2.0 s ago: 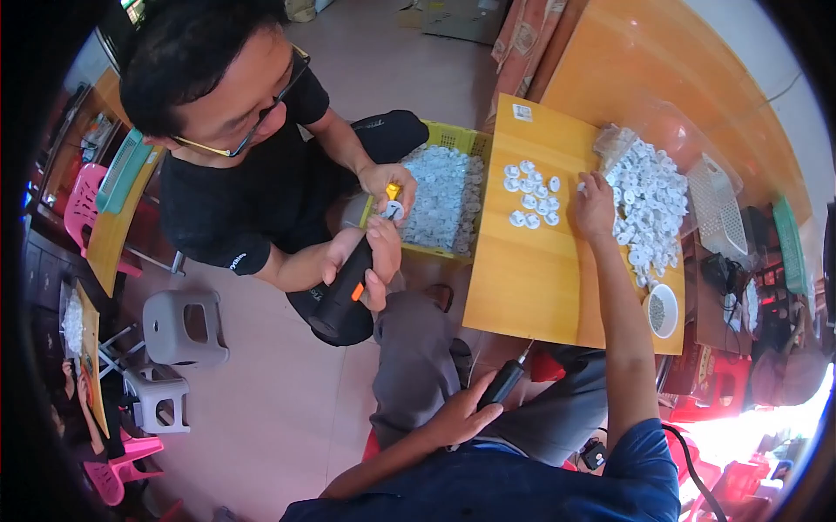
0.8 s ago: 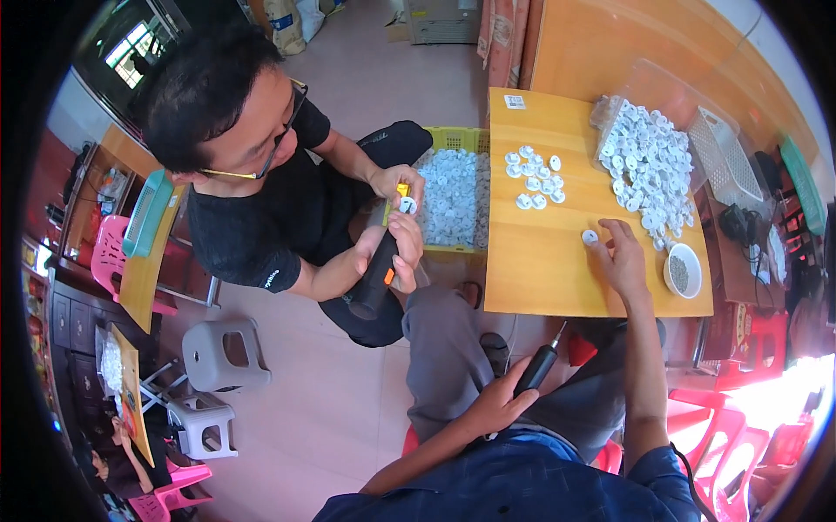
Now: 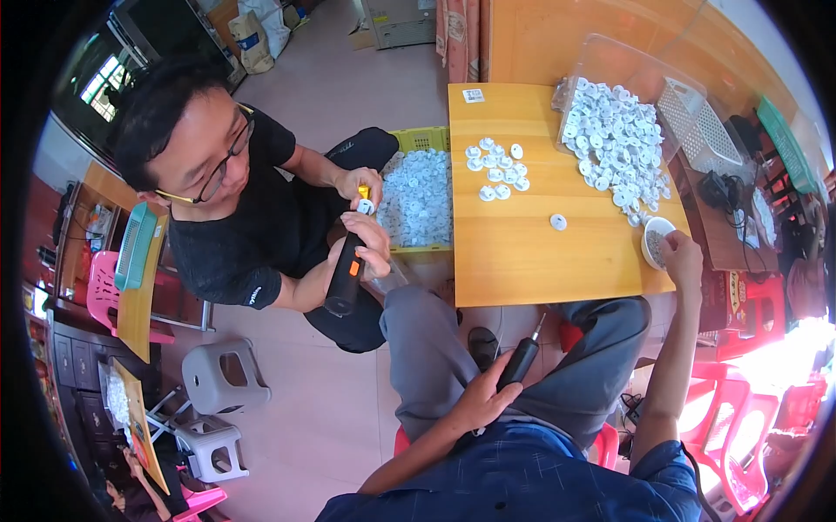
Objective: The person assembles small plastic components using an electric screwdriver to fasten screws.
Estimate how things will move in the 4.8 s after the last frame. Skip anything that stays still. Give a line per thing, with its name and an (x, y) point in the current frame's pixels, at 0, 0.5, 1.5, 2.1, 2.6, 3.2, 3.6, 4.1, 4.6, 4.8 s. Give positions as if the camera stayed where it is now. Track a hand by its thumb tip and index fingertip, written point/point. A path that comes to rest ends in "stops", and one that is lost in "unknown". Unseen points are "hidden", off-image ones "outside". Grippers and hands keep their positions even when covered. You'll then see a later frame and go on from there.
right hand: (668, 241)/(670, 239) (656, 241)/(656, 241) (651, 239)/(654, 241) (666, 226)/(666, 232) (558, 272)/(554, 274) (543, 291)/(545, 286) (545, 294)/(547, 291) (542, 299)/(542, 294) (533, 292)/(530, 279) (531, 299)/(528, 279)

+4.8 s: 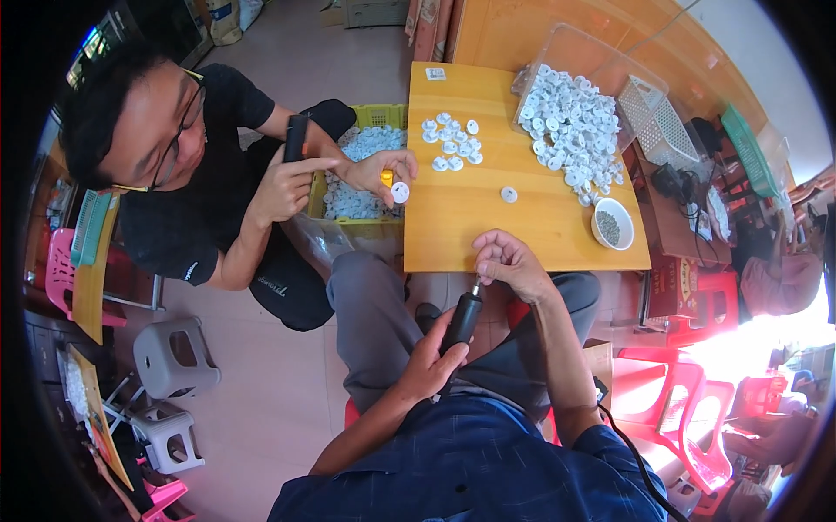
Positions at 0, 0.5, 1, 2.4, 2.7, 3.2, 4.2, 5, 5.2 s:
black electric screwdriver: (461, 328) (453, 321) (449, 319) (448, 298) (449, 297) stops
white round plastic part: (508, 194) (508, 194) (497, 205) (477, 226) stops
left hand: (467, 347)/(462, 308) (459, 340)/(453, 302) (457, 338)/(450, 300) (456, 314)/(449, 280) (457, 313)/(450, 278) stops
right hand: (479, 265)/(476, 247) (520, 202)/(527, 190) (494, 208)/(497, 201) (474, 232)/(472, 219) stops

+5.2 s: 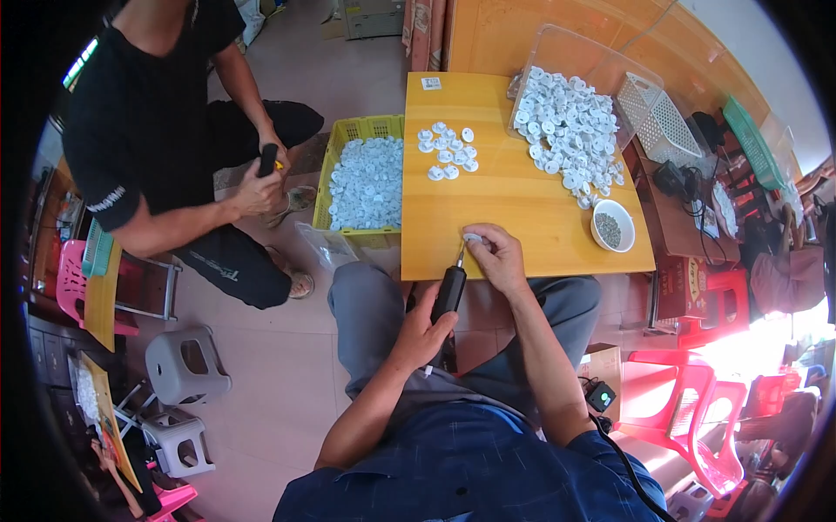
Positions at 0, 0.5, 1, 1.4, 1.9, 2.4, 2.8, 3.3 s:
black electric screwdriver: (448, 298) (449, 299) (447, 301) (446, 300) (447, 299) (448, 299) (448, 304) (449, 331)
white round plastic part: (472, 238) (474, 238) (473, 239) (472, 240) (472, 239) (474, 240) (475, 239) (489, 222)
left hand: (455, 313)/(447, 283) (450, 317)/(452, 283) (451, 318)/(453, 286) (450, 317)/(452, 284) (451, 317)/(451, 282) (451, 316)/(450, 281) (450, 316)/(455, 285) (453, 344)/(458, 318)
right hand: (472, 243)/(467, 232) (472, 243)/(469, 231) (472, 244)/(468, 233) (471, 245)/(468, 233) (472, 245)/(468, 234) (471, 246)/(468, 234) (471, 245)/(469, 234) (485, 222)/(483, 215)

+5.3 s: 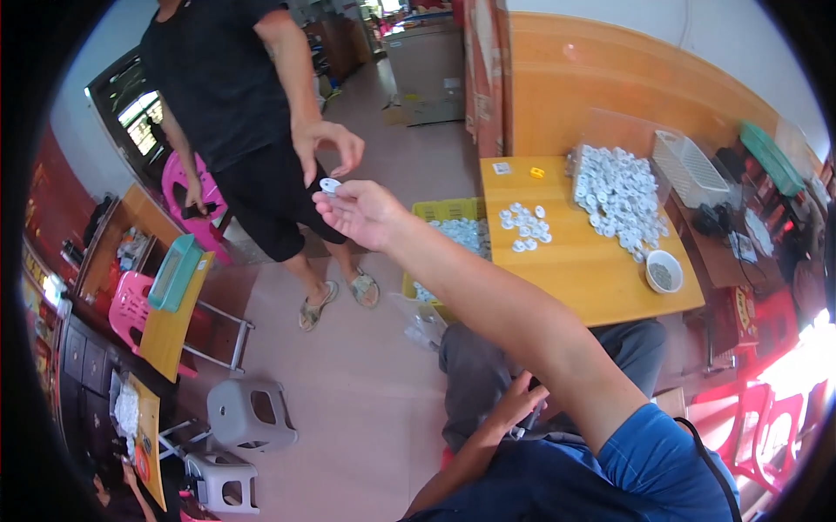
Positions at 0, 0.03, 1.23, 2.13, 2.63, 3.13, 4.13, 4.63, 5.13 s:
black electric screwdriver: (529, 402) (527, 402) (541, 367) (583, 305) (592, 312) (595, 311) (596, 310) (596, 311) (589, 302)
left hand: (550, 384)/(548, 369) (549, 385)/(547, 372) (547, 375)/(548, 351) (590, 317)/(588, 290) (593, 328)/(600, 300) (599, 324)/(605, 300) (599, 324)/(606, 302) (600, 326)/(608, 302) (594, 316)/(596, 292)
right hand: (337, 186)/(322, 190) (336, 186)/(321, 190) (651, 263)/(649, 262) (646, 273)/(647, 273) (651, 277)/(652, 279) (654, 273)/(656, 274) (655, 271)/(656, 272) (648, 256)/(652, 259) (603, 254)/(606, 254)

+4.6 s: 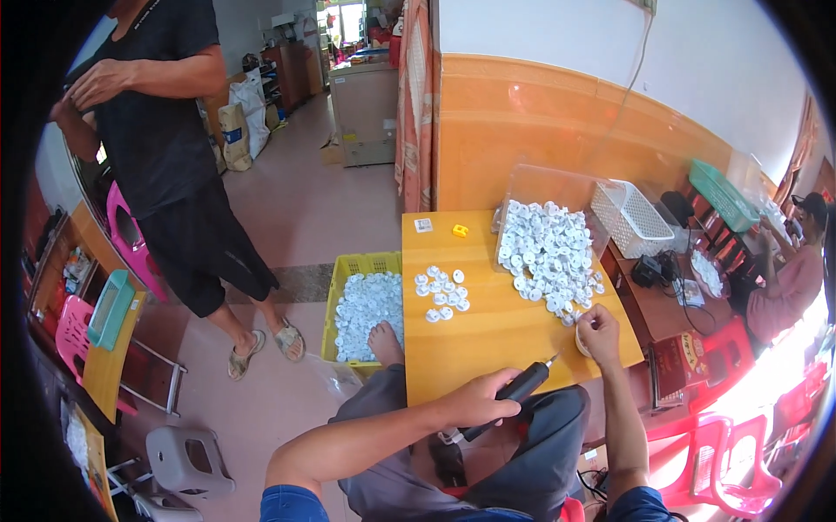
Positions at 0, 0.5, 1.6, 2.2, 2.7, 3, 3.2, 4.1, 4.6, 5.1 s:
black electric screwdriver: (515, 391) (506, 382) (490, 383) (491, 380) (487, 382) (484, 371) stops
left hand: (517, 409)/(529, 380) (510, 399)/(516, 370) (492, 393)/(498, 369) (490, 389)/(499, 367) (491, 397)/(493, 364) (493, 385)/(491, 357) (496, 375)/(493, 351) (498, 377)/(496, 357) stops
right hand: (581, 320)/(585, 324) (528, 325)/(531, 324) (540, 327)/(539, 324) (535, 325)/(535, 322) (531, 329)/(530, 325) (522, 315)/(515, 306) (535, 298)/(536, 292) (521, 319)/(520, 312) (510, 332)/(509, 322) (510, 329)/(510, 319)

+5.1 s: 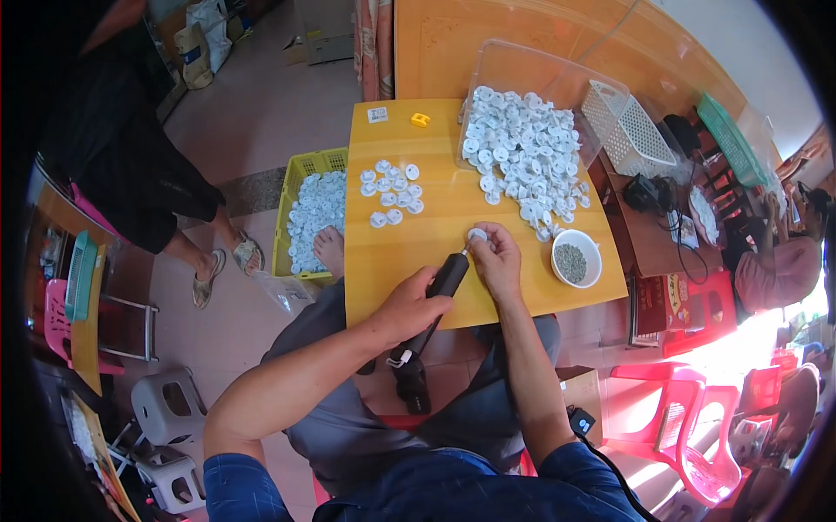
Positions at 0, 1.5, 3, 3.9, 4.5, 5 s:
left hand: (449, 303)/(449, 281) (450, 300)/(450, 279) (448, 301)/(449, 284) (442, 301)/(442, 279) (437, 297)/(433, 279) (449, 299)/(448, 291)

